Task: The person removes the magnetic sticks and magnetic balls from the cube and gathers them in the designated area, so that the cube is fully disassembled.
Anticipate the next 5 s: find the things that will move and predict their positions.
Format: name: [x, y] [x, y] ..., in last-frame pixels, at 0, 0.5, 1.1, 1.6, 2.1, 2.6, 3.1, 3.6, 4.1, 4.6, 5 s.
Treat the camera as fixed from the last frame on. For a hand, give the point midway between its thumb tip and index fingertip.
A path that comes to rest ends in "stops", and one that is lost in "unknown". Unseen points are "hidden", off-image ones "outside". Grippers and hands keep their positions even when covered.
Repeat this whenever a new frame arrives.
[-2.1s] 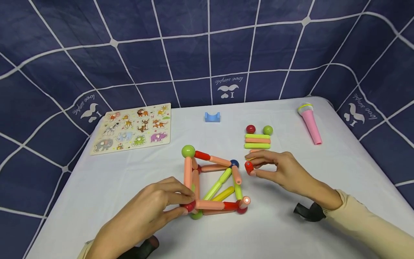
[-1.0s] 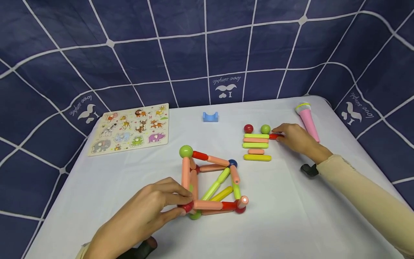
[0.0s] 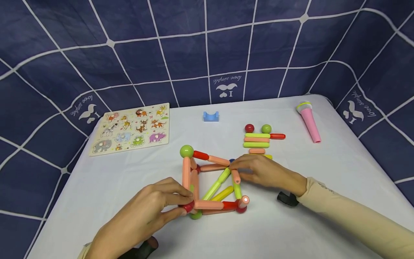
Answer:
long pink magnetic stick: [235, 175] [237, 156] [238, 147] [257, 145] [288, 143] stops
long pink magnetic stick: [244, 201] [244, 201] [244, 201] [244, 201] [244, 201] [244, 201] [244, 201] [244, 202] [245, 199] [250, 191] [271, 165]
right hand: [232, 176] [233, 164] [235, 157] [266, 145] [298, 143] [294, 142] [265, 167] [238, 207] [238, 211] [245, 200] [274, 170]

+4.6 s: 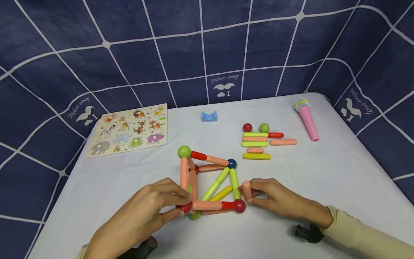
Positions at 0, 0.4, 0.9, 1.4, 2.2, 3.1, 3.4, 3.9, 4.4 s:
long pink magnetic stick: [247, 191] [269, 165] [287, 151] stops
red magnetic ball: [185, 206] [185, 206] [185, 206] [185, 206] [185, 206] [209, 212] [231, 210] [247, 196] [245, 196]
long pink magnetic stick: [184, 177] [184, 177] [184, 177] [184, 177] [184, 177] [191, 190] [202, 201] [217, 204] [223, 207]
short lime-green magnetic stick: [190, 190] [190, 190] [190, 190] [190, 190] [190, 190] [209, 206] [217, 212] [230, 208] [234, 207]
long pink magnetic stick: [207, 205] [207, 205] [207, 205] [207, 205] [207, 205] [224, 203] [234, 194] [237, 183] [238, 191]
short red magnetic stick: [228, 206] [228, 206] [228, 206] [228, 206] [228, 206] [237, 190] [237, 180] [230, 171] [230, 172]
left hand: [186, 213] [185, 213] [186, 214] [186, 213] [180, 170] [172, 174] [177, 196] [191, 216] [216, 208]
right hand: [243, 200] [272, 169] [293, 153] [291, 150] [238, 209] [241, 188] [238, 176] [229, 166] [247, 182]

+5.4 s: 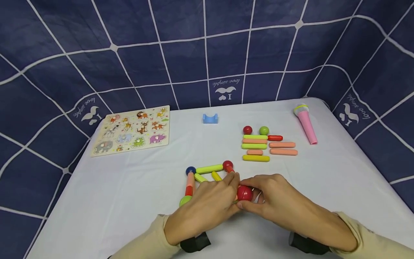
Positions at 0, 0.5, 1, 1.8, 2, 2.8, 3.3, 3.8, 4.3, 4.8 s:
red magnetic ball: [244, 194] [244, 194] [245, 194] [250, 188] [250, 188] [253, 178] [269, 142] [274, 129] stops
left hand: [240, 194] [239, 192] [240, 193] [241, 194] [241, 195] [237, 203] [192, 211] [183, 214] [186, 212] [187, 212]
right hand: [236, 198] [236, 198] [237, 198] [244, 192] [244, 192] [248, 181] [267, 143] [274, 128] [273, 124] [214, 195]

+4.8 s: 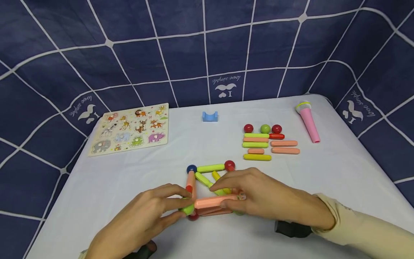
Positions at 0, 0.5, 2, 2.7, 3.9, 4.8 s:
long pink magnetic stick: [216, 202] [213, 202] [259, 165] [257, 162] stops
short lime-green magnetic stick: [233, 203] [233, 203] [233, 203] [233, 203] [222, 205] [232, 196]
right hand: [215, 199] [208, 210] [257, 166] [257, 166] [218, 214] [227, 200]

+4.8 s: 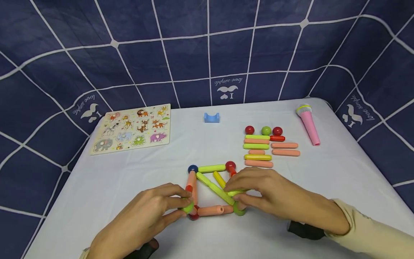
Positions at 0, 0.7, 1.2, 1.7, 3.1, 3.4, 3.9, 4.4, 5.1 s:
short lime-green magnetic stick: [236, 193] [280, 157] [282, 158] stops
long pink magnetic stick: [244, 203] [244, 203] [244, 203] [244, 203] [244, 201] [247, 194] [271, 179] [292, 170] [290, 165]
right hand: [229, 199] [274, 161] [277, 160] [265, 177] [236, 211] [245, 207] [273, 188] [299, 173] [294, 164]

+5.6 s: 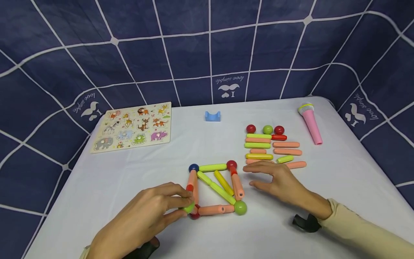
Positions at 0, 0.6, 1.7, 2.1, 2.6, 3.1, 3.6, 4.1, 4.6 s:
long pink magnetic stick: [238, 186] [236, 185] [260, 173] [262, 170] [259, 172] stops
short red magnetic stick: [234, 171] [234, 171] [234, 171] [234, 171] [234, 171] [236, 175] [237, 165] [251, 160] [282, 170]
right hand: [247, 180] [234, 186] [261, 176] [263, 172] [248, 173] [229, 178] [232, 169] [247, 161] [279, 173]

